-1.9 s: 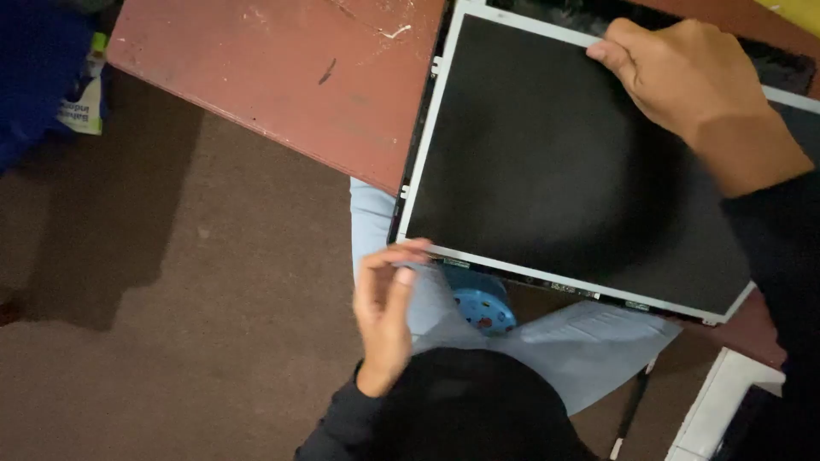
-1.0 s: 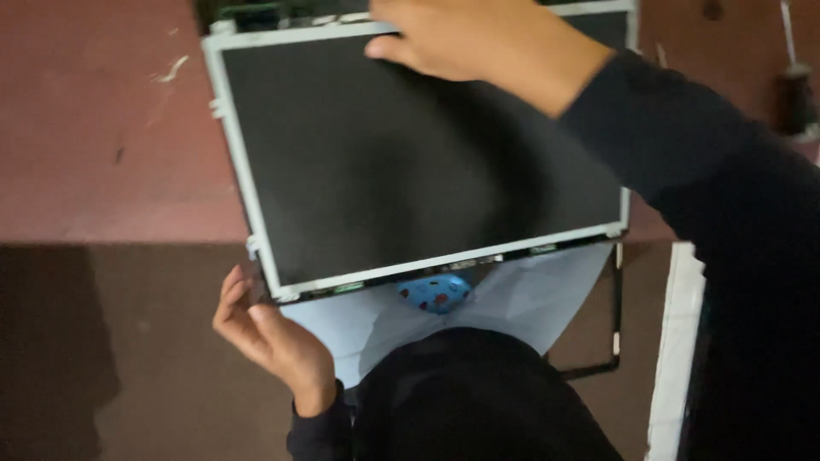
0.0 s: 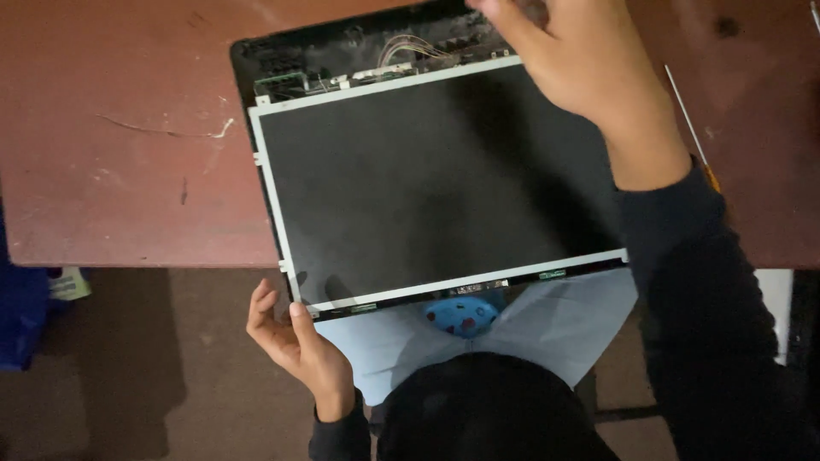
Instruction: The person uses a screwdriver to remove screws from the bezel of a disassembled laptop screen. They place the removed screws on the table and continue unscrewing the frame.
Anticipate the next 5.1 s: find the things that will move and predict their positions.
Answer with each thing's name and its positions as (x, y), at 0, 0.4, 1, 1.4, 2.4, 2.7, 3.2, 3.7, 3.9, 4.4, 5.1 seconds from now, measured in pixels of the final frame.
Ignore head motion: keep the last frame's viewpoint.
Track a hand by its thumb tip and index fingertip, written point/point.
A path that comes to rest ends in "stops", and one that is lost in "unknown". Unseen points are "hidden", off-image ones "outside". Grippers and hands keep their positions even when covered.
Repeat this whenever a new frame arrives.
left hand: (293, 305)/(278, 298) (291, 294)/(275, 285) (290, 293)/(263, 287) (287, 293)/(259, 282) (287, 290)/(267, 284) (286, 292)/(266, 286) (286, 290)/(266, 284) (284, 294)/(272, 287) stops
right hand: (488, 3)/(471, 8) (442, 77)/(418, 55) (427, 74)/(407, 55) (430, 70)/(406, 43) (434, 74)/(418, 66) (437, 70)/(407, 49) (430, 73)/(414, 63) (437, 76)/(418, 60) (475, 87)/(464, 50) (611, 188)/(631, 144) (643, 193)/(653, 155)

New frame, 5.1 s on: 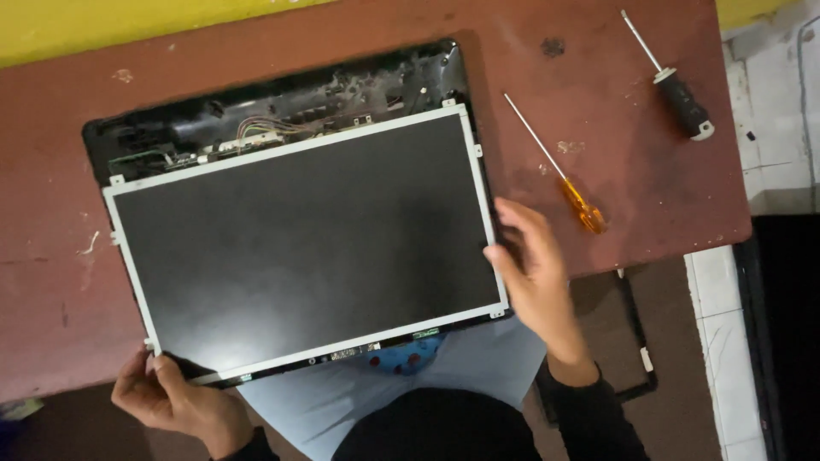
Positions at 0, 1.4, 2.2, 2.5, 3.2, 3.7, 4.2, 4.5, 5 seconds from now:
orange-handled screwdriver: (564, 178) (639, 191) (642, 183) (638, 172) (535, 284) (512, 304) (505, 300) (491, 292) (507, 285)
tiny dark screw: hidden hidden hidden hidden (254, 356) (258, 396) (275, 386) (274, 380) (363, 326)
left hand: (156, 363)/(142, 361) (527, 52)/(540, 47) (494, 73)/(488, 66) (389, 151)/(374, 143) (244, 365)/(248, 357) (256, 397)/(249, 400) (270, 381)/(258, 388) (270, 377)/(268, 385) (360, 326)/(352, 327)
right hand: (498, 243)/(505, 207) (645, 223)/(652, 215) (647, 220)/(653, 212) (639, 210)/(648, 201) (599, 307)/(608, 264) (577, 320)/(583, 271) (565, 313)/(573, 262) (552, 301)/(549, 265) (547, 295)/(561, 270)

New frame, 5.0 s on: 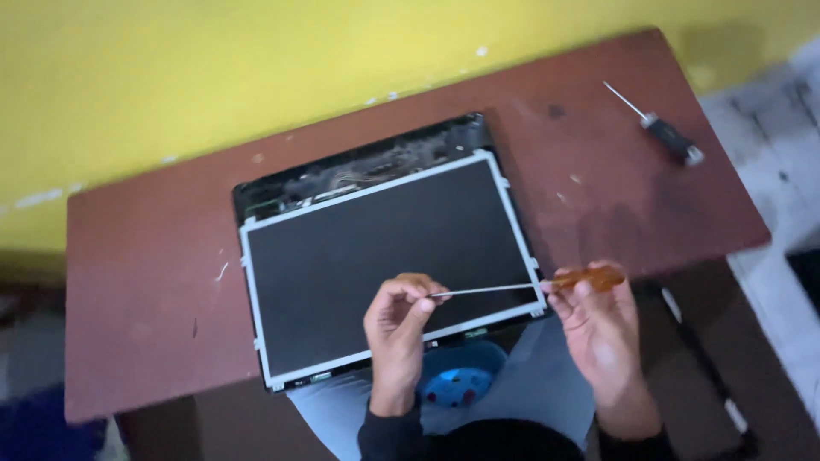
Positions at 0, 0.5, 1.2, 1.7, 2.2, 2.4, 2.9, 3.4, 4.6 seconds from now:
orange-handled screwdriver: (548, 284) (660, 294) (674, 274) (685, 268) (733, 311) (692, 297) (644, 278) (616, 275) (610, 278)
tiny dark screw: (433, 296) (540, 270) (547, 235) (561, 235) (582, 299) (550, 302) hidden hidden hidden
left hand: (431, 296)/(425, 296) (537, 270)/(532, 267) (561, 337)/(518, 246) (539, 307)/(519, 233) (534, 304)/(517, 242) (533, 323)/(541, 263) (540, 332)/(563, 291) (533, 322)/(547, 300) (529, 313)/(539, 305)
right hand: (584, 288)/(594, 266) (694, 304)/(711, 289) (709, 283)/(726, 279) (720, 278)/(739, 274) (773, 309)/(814, 295) (727, 288)/(789, 259) (659, 259)/(725, 221) (619, 264)/(675, 224) (610, 271)/(664, 229)

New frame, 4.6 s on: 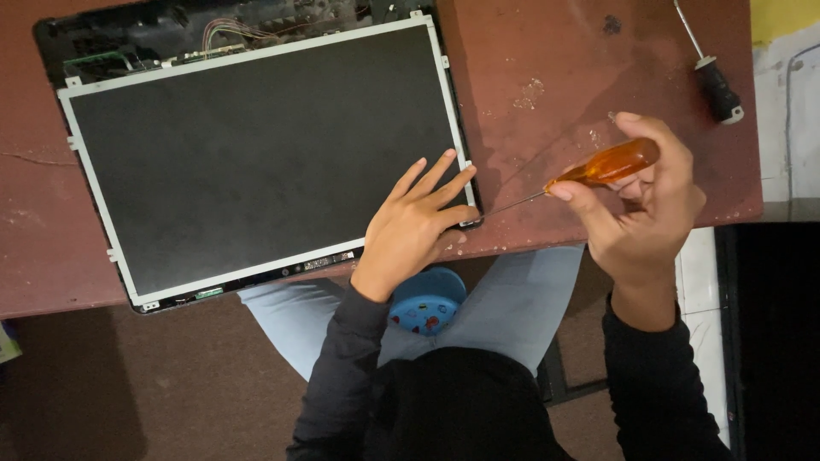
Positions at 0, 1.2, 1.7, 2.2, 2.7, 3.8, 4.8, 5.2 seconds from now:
orange-handled screwdriver: (553, 188) (527, 218) (519, 229) (521, 232) (514, 237) (517, 229) (515, 224) (518, 219)
right hand: (555, 181)/(630, 125) (517, 226)/(569, 172) (507, 252)/(541, 193) (522, 249)/(553, 180) (525, 251)/(508, 227) (497, 245)/(537, 201) (520, 238)/(581, 175) (526, 232)/(558, 174)

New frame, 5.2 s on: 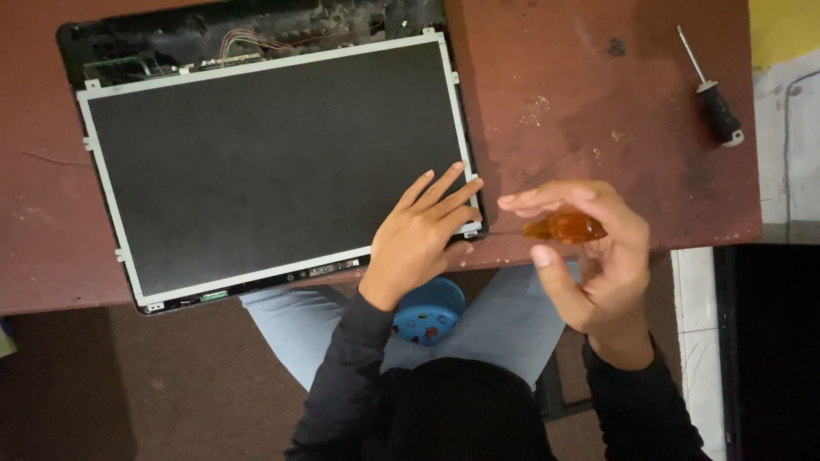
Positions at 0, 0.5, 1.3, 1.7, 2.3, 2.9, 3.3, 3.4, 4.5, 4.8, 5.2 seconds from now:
right hand: (537, 243)/(571, 188) (515, 253)/(561, 217) (531, 248)/(567, 210) (546, 239)/(575, 200) (531, 242)/(573, 203) (528, 247)/(571, 208) (525, 242)/(549, 217) (510, 254)/(537, 235) (538, 246)/(564, 199) (515, 251)/(534, 227) (539, 252)/(540, 217)

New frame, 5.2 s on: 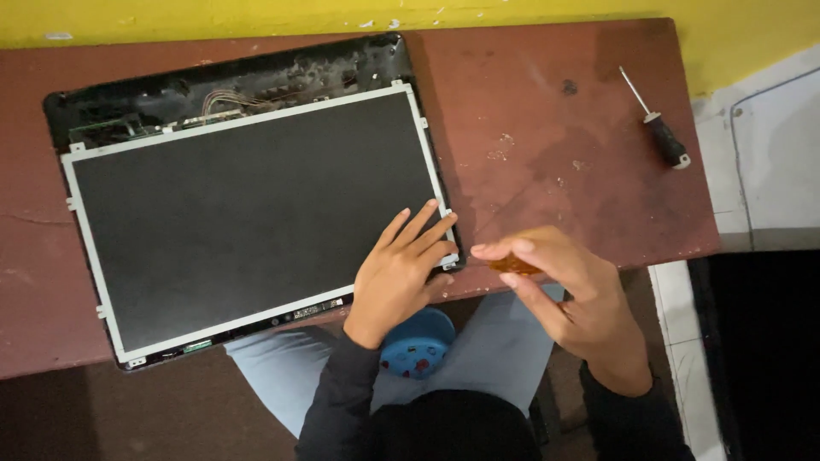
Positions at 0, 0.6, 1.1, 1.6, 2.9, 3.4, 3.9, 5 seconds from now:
orange-handled screwdriver: (500, 264) (496, 266) (489, 272) (490, 275) (497, 276) (489, 283) (504, 269) (621, 230)
left hand: (445, 273)/(450, 253) (443, 271)/(449, 253) (444, 272)/(449, 254) (442, 270)/(447, 252) (442, 274)/(448, 254) (441, 274)/(446, 256) (445, 269)/(447, 246) (545, 114)/(548, 93)
right hand: (510, 273)/(506, 241) (511, 276)/(500, 245) (496, 285)/(493, 252) (484, 287)/(494, 264) (481, 291)/(499, 249) (478, 295)/(482, 269) (477, 300)/(461, 275) (645, 237)/(697, 245)

